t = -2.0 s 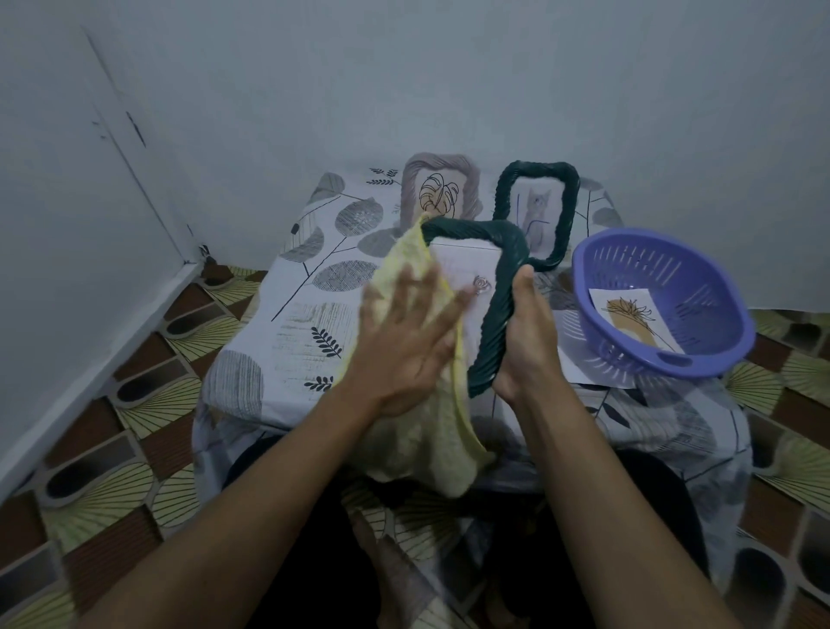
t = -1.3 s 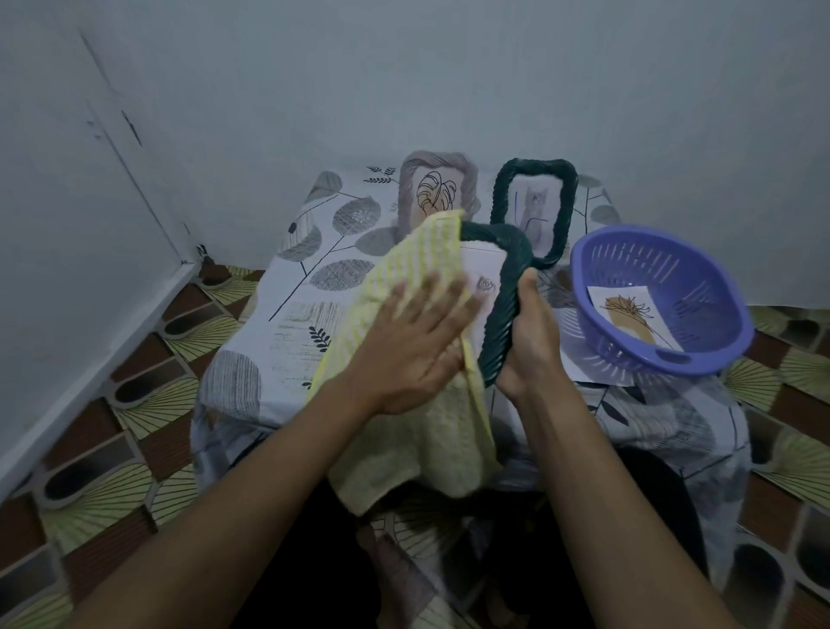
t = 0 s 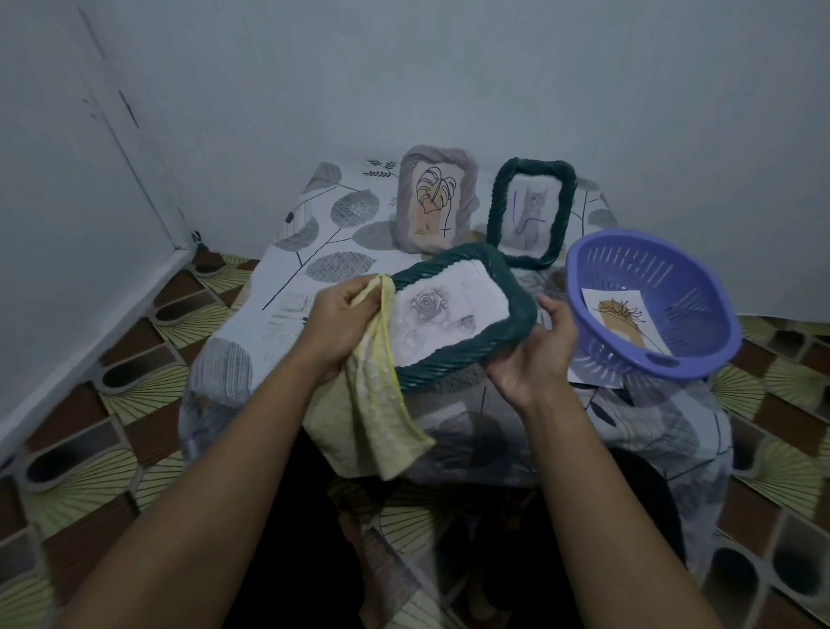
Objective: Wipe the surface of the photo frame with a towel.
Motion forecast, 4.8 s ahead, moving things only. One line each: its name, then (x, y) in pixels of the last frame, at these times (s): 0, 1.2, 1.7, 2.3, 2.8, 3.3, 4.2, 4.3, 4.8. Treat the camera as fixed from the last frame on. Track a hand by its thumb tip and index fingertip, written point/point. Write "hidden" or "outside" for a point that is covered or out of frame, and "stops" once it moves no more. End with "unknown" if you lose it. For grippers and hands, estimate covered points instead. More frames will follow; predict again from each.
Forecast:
yellow checked towel: (366, 386) (403, 372) (404, 371) (408, 375) (378, 367) (330, 316) (294, 308) (290, 309) (293, 320)
dark green photo frame: (447, 315) (460, 303) (454, 311) (459, 302) (458, 293) (470, 295) (454, 308) stops
left hand: (385, 286)/(390, 282) (441, 285)/(411, 245) (415, 263)/(380, 228) (419, 285)/(390, 239) (363, 264)/(355, 298) (349, 295)/(357, 276) (344, 326)/(339, 322) (348, 322)/(344, 329) (401, 322)/(415, 298)
right hand: (529, 295)/(490, 285) (511, 284)/(454, 278) (509, 287)/(455, 286) (527, 288)/(475, 278) (529, 286)/(486, 277) (541, 295)/(502, 283) (520, 300)/(490, 289) (519, 301)/(489, 291) (522, 296)/(481, 290)

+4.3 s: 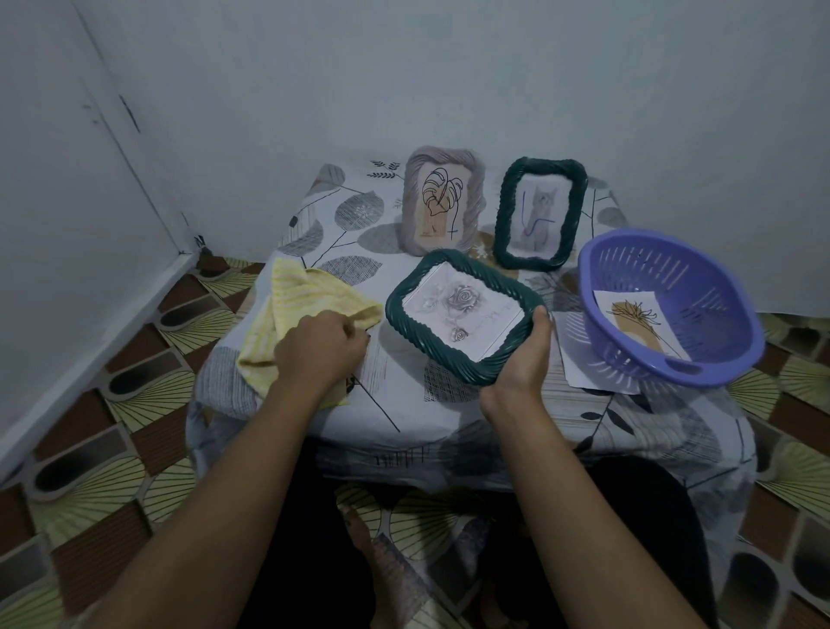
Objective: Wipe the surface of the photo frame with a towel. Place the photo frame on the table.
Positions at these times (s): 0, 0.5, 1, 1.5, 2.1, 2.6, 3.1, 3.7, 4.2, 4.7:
dark green photo frame: (464, 315) (465, 312) (459, 335) (461, 338) (461, 329) (487, 317) (460, 294) (404, 249) (350, 196) (334, 194)
left hand: (356, 330)/(351, 337) (410, 330)/(424, 304) (430, 335)/(438, 323) (454, 346)/(419, 302) (464, 336)/(428, 305) (451, 301)/(447, 321) (413, 294)/(425, 301) (355, 240)/(389, 252) (304, 176)/(334, 177) (295, 172)/(319, 178)
right hand: (532, 307)/(500, 296) (536, 302)/(492, 295) (503, 321)/(493, 318) (493, 336)/(492, 322) (486, 332)/(491, 316) (502, 322)/(463, 331) (485, 296)/(469, 286) (445, 237)/(455, 208) (383, 215)/(394, 166) (359, 222)/(374, 169)

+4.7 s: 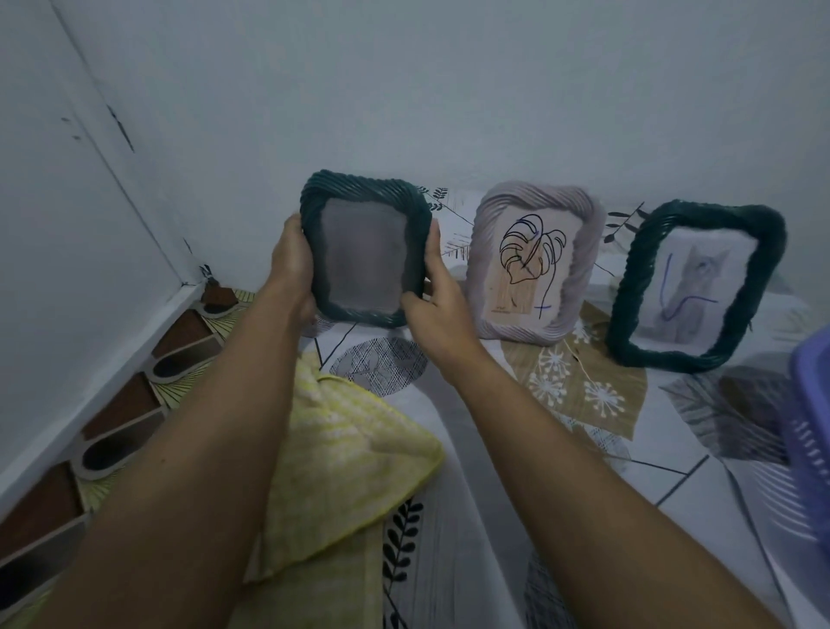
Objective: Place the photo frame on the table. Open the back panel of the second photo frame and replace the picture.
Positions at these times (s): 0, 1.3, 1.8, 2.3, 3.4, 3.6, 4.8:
grey photo frame: (532, 263) (532, 263) (532, 263) (540, 266) (645, 437) (691, 512) (664, 598)
leaf picture with white back: (530, 266) (530, 266) (530, 266) (541, 269) (654, 443) (706, 525) hidden
left hand: (308, 216)/(344, 221) (304, 221)/(307, 224) (461, 300)/(468, 278) (502, 327)/(457, 271) (545, 476)/(562, 427) (580, 557)/(617, 487) (521, 488)/(520, 512)
right hand: (404, 298)/(429, 217) (404, 289)/(426, 237) (514, 323)/(506, 309) (568, 342)/(577, 302) (675, 507)/(638, 475) (729, 537)/(711, 461) (772, 559)/outside

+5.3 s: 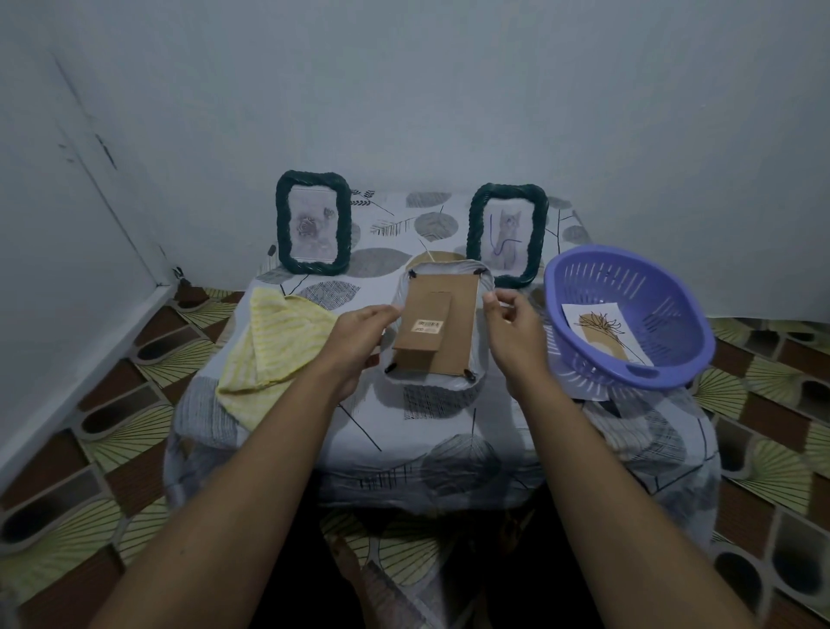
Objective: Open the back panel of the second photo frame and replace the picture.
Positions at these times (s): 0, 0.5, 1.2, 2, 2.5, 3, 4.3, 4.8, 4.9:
grey photo frame: (438, 324) (438, 345) (436, 374) (433, 376) (433, 375) (433, 374) (440, 374) stops
brown cardboard back panel: (437, 324) (438, 345) (436, 371) (432, 373) (431, 373) (432, 373) (439, 373) stops
left hand: (400, 306)/(405, 319) (432, 352)/(393, 332) (429, 379)/(386, 358) (401, 328)/(399, 319) (410, 322)/(403, 332) (418, 342)/(397, 327) (429, 371)/(397, 328) stops
right hand: (487, 290)/(486, 295) (448, 353)/(467, 334) (452, 372)/(484, 347) (447, 366)/(441, 336) (448, 366)/(440, 339) (446, 365)/(439, 338) (468, 327)/(468, 327) (473, 334)/(471, 323) (470, 340)/(473, 322)

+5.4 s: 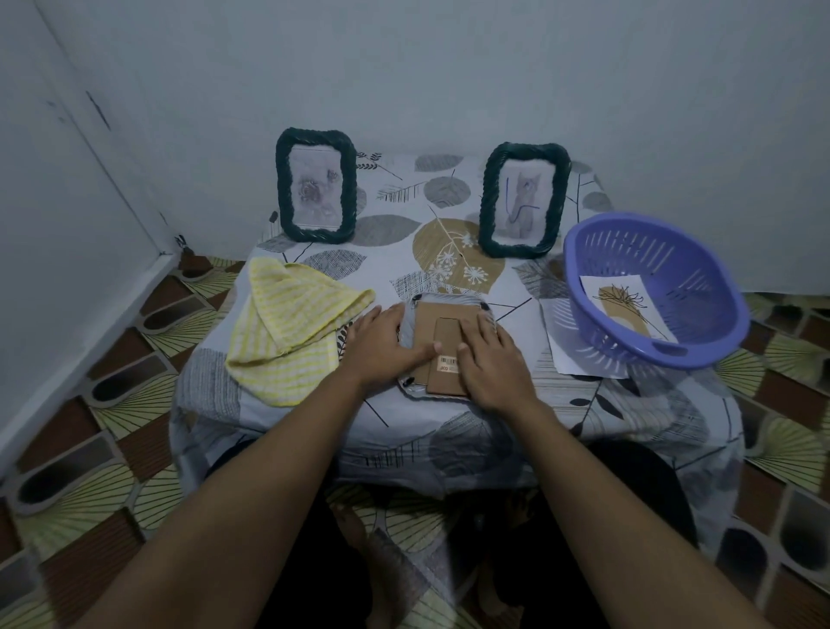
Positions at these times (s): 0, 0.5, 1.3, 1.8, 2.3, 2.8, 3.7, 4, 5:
grey photo frame: (445, 346) (446, 349) (448, 348) (450, 347) (449, 348) (450, 347) (449, 347) (469, 346) (489, 351)
brown cardboard back panel: (445, 345) (445, 347) (447, 347) (447, 345) (448, 346) (449, 346) (448, 345) (468, 345) (489, 331)
left hand: (440, 341)/(407, 304) (431, 406)/(412, 381) (432, 371)/(423, 361) (434, 342)/(400, 310) (434, 342)/(401, 312) (435, 342)/(400, 312) (437, 342)/(409, 327) (455, 342)/(431, 325) (457, 330)/(457, 327)
right hand: (463, 340)/(466, 313) (461, 341)/(465, 315) (461, 341)/(464, 315) (461, 342)/(463, 318) (478, 370)/(500, 350) (479, 380)/(498, 356) (479, 357)/(480, 334) (495, 353)/(501, 331) (506, 319)/(517, 312)

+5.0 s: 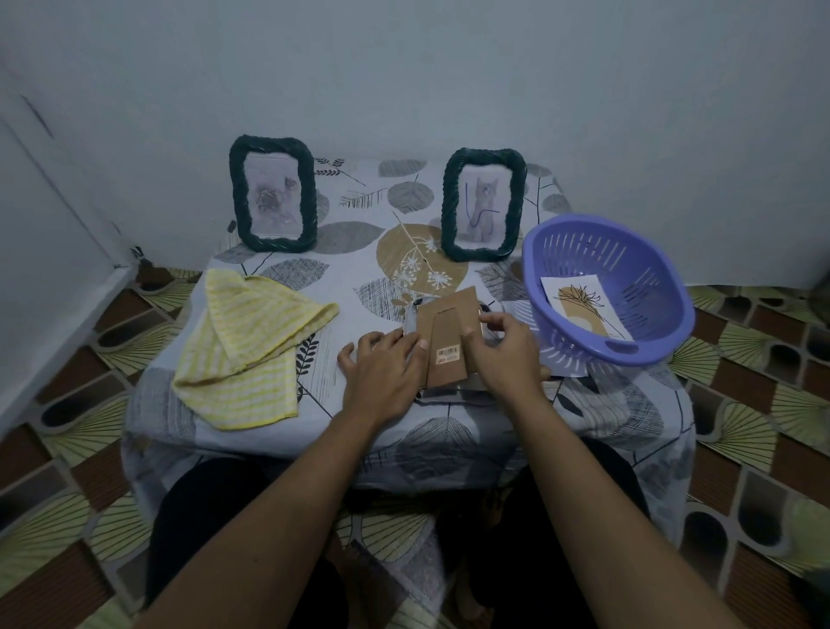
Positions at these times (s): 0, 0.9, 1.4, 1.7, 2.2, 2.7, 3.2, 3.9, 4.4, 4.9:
brown cardboard back panel: (450, 337) (365, 344) (347, 354) stops
leaf picture with white back: hidden (453, 346) (453, 346) (453, 346) (453, 346) (454, 345) (459, 341) (479, 311) (537, 327) (542, 349)
left hand: (420, 337)/(421, 334) (351, 347)/(340, 344) (337, 356)/(324, 356) (337, 357)/(321, 349) (373, 345)/(373, 335) (451, 334)/(424, 301) (452, 332)/(438, 303) (455, 299)/(458, 282) (518, 311)/(515, 315) (509, 317)/(514, 313)
right hand: (467, 324)/(478, 316) (378, 344)/(377, 342) (338, 361)/(355, 350) (337, 358)/(355, 345) (411, 339)/(409, 316) (484, 355)/(485, 331) (481, 357)/(484, 332) (554, 335)/(555, 297) (575, 328)/(560, 311) (563, 344)/(550, 323)

